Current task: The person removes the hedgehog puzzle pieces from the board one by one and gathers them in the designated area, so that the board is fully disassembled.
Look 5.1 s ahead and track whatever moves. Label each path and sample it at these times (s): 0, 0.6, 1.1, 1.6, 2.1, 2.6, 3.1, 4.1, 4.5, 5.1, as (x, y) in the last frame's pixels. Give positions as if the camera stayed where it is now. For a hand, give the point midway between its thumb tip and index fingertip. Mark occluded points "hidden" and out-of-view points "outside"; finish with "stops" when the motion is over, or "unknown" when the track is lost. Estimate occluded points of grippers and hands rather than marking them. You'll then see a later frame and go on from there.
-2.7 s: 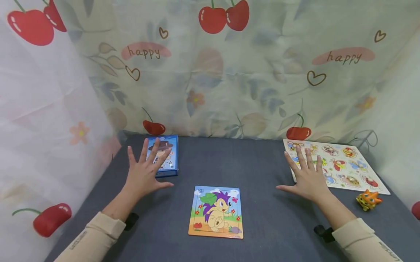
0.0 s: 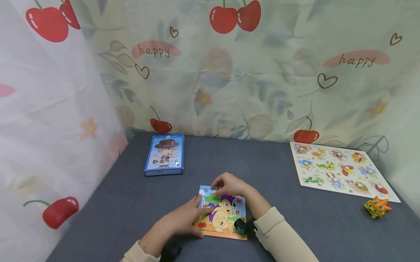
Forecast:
blue sky and green leaf corner puzzle piece: (209, 195) (209, 195) (209, 195) (209, 195) (209, 195) (210, 194) (213, 192) (242, 189) (253, 190) (260, 192)
right hand: (212, 191) (209, 192) (207, 192) (207, 190) (208, 189) (210, 188) (215, 185) (243, 183) (253, 183) (260, 184)

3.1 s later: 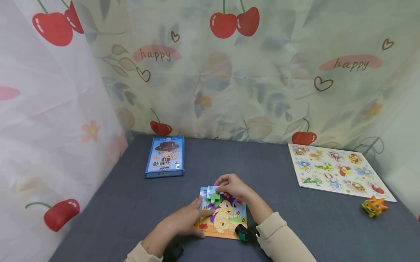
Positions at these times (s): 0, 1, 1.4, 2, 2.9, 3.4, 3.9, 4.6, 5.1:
blue sky and green leaf corner puzzle piece: (213, 193) (242, 190) (253, 190) (260, 192) (260, 192) (260, 193) (263, 191) stops
right hand: (215, 186) (243, 183) (253, 183) (259, 185) (259, 187) (257, 185) (251, 181) (229, 188) (225, 192)

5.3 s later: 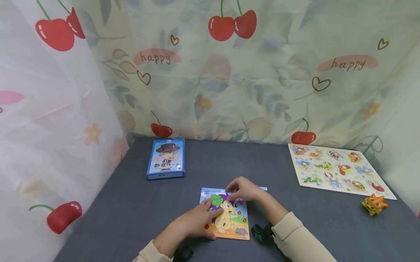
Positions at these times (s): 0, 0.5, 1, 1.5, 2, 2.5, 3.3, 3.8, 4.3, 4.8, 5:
green leaf and purple spines puzzle piece: (224, 199) (224, 198) (223, 198) (224, 198) (224, 197) (224, 197) (238, 188) (256, 187) (268, 188) (278, 189) (280, 190)
right hand: (226, 193) (225, 193) (223, 193) (223, 192) (224, 190) (224, 190) (238, 183) (256, 181) (266, 181) (277, 181) (278, 181)

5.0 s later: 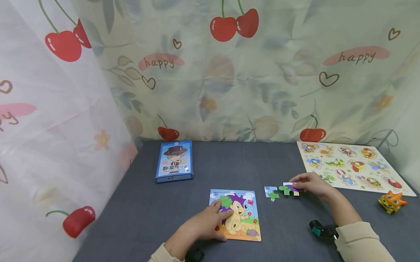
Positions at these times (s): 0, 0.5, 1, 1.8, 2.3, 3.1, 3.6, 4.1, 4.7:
right hand: (288, 181) (289, 185) (290, 186) (292, 185) (285, 182) (263, 185) (249, 189) (241, 192) (240, 194)

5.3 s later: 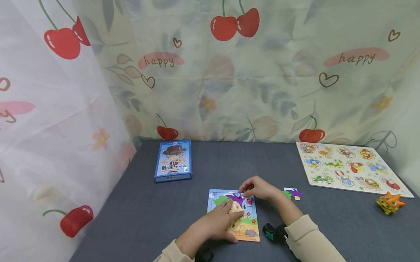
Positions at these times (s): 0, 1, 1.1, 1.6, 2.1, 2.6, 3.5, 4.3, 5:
pink butterfly corner puzzle piece: (246, 199) (247, 199) (249, 197) (266, 193) (282, 191) (299, 191) (315, 195) stops
right hand: (240, 192) (246, 189) (248, 188) (263, 184) (280, 182) (295, 182) (310, 185) stops

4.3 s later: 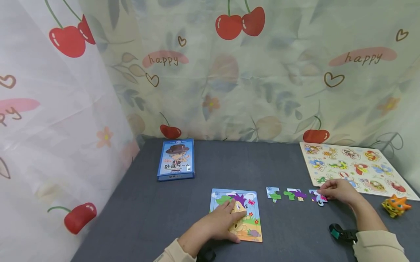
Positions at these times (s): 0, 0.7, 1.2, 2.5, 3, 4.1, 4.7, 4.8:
red flower and purple spines puzzle piece: hidden hidden (221, 212) (221, 212) (221, 211) (221, 210) (226, 209) (231, 208)
right hand: (314, 190) (315, 188) (290, 185) (225, 202) (222, 206) (223, 202) (230, 200) (233, 200)

